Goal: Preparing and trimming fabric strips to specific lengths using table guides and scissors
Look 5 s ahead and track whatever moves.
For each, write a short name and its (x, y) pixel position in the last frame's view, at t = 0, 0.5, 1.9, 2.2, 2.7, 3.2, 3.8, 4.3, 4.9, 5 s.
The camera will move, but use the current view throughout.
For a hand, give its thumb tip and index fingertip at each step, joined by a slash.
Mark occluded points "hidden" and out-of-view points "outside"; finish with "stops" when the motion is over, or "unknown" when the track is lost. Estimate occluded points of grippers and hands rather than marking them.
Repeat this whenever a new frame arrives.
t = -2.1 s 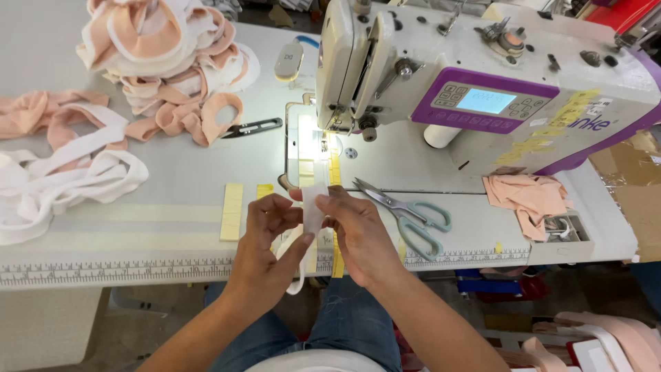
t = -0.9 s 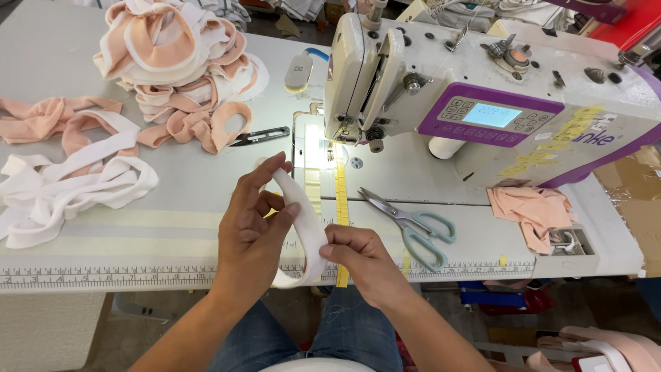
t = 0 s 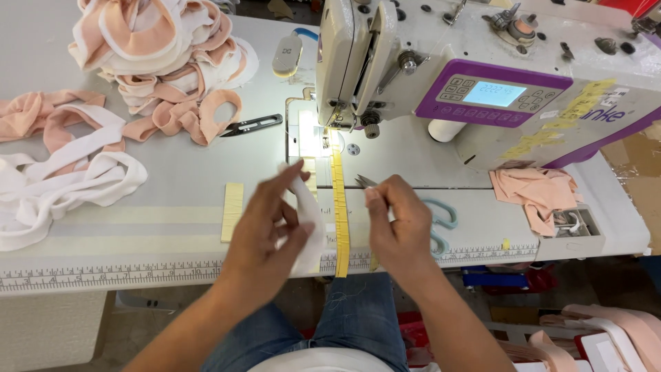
white fabric loop: (308, 219) (284, 214) (310, 214) (317, 227) (237, 199) (292, 223) (338, 265) (336, 278) (327, 287) (320, 284)
left hand: (305, 223)/(296, 161) (274, 190)/(268, 196) (319, 224)/(310, 211) (309, 220)/(299, 205) (194, 171)/(177, 163) (279, 215)/(262, 190) (324, 271)/(310, 278) (320, 275)/(302, 293) (328, 277)/(326, 287) (327, 279)/(337, 286)
right hand: (370, 193)/(372, 212) (422, 231)/(431, 212) (334, 221)/(333, 221) (364, 219)/(356, 228) (515, 272)/(523, 281) (303, 253)/(304, 240) (351, 267)/(352, 258) (358, 271)/(381, 280) (344, 271)/(340, 261) (339, 274)/(337, 267)

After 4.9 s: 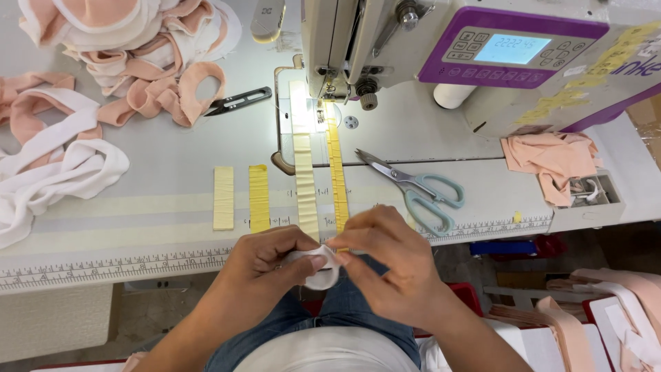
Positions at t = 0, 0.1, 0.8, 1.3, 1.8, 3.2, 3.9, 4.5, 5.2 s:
white fabric loop: (321, 267) (314, 264) (309, 287) (306, 289) (309, 276) (307, 216) (282, 202) (282, 202) (269, 208)
left hand: (321, 256)/(321, 266) (321, 258)/(331, 264) (317, 263)/(310, 277) (304, 247)/(304, 258) (317, 277)/(313, 280) (287, 157)/(276, 172) (220, 189)/(217, 174) (252, 185)/(236, 172) (209, 184)/(209, 178)
right hand: (337, 250)/(332, 240) (332, 254)/(329, 247) (317, 296)/(319, 291) (321, 277)/(321, 277) (332, 264)/(329, 259) (325, 269)/(308, 258) (357, 244)/(352, 212) (296, 251)/(289, 225) (300, 255)/(295, 231)

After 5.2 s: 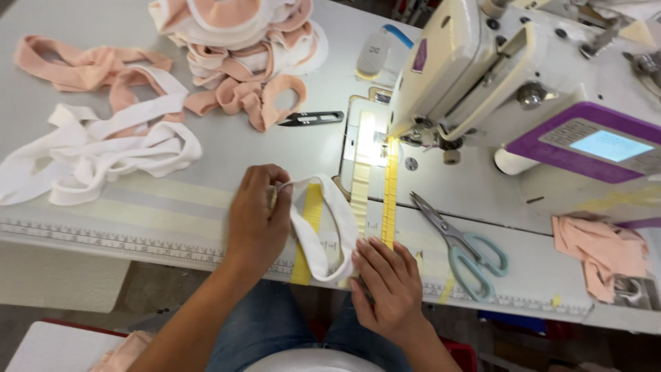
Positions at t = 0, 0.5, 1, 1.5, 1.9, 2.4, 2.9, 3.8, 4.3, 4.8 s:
white fabric loop: (328, 225) (337, 273) (369, 291) (342, 286) (365, 289) (364, 271) (401, 286) (348, 258) (353, 193) (356, 234)
left hand: (285, 189)/(286, 184) (337, 257)/(343, 256) (364, 302)/(368, 270) (301, 248)/(300, 262) (307, 265)/(319, 261) (369, 284)/(385, 236) (370, 314)/(383, 290) (335, 241)/(338, 197) (325, 222)/(324, 212) (326, 298)/(334, 281)
right hand: (352, 280)/(352, 255) (360, 270)/(354, 262) (397, 282)/(387, 289) (388, 310)/(379, 289) (432, 284)/(427, 286) (355, 311)/(350, 298) (449, 273)/(418, 223) (360, 312)/(326, 301) (399, 231)/(386, 214) (367, 281)/(359, 260)

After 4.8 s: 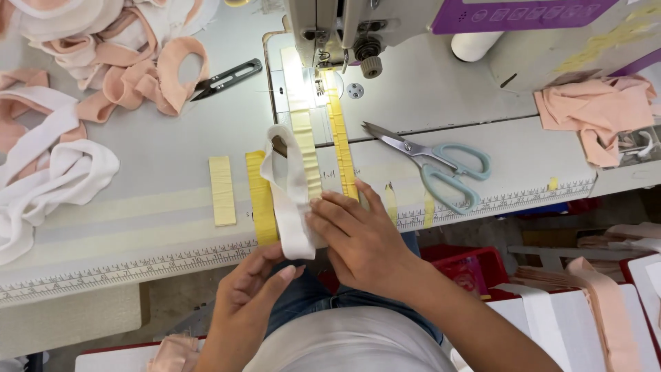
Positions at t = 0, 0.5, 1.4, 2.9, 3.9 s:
white fabric loop: (293, 194) (291, 200) (229, 199) (292, 191) (261, 190)
left hand: (288, 268)/(296, 247) (270, 189)/(259, 176) (161, 168)/(162, 185) (194, 218)/(164, 178) (129, 189)/(131, 155)
right hand: (326, 238)/(310, 219) (322, 232)/(309, 220) (320, 233)/(297, 221) (377, 192)/(377, 186) (372, 202)/(377, 192)

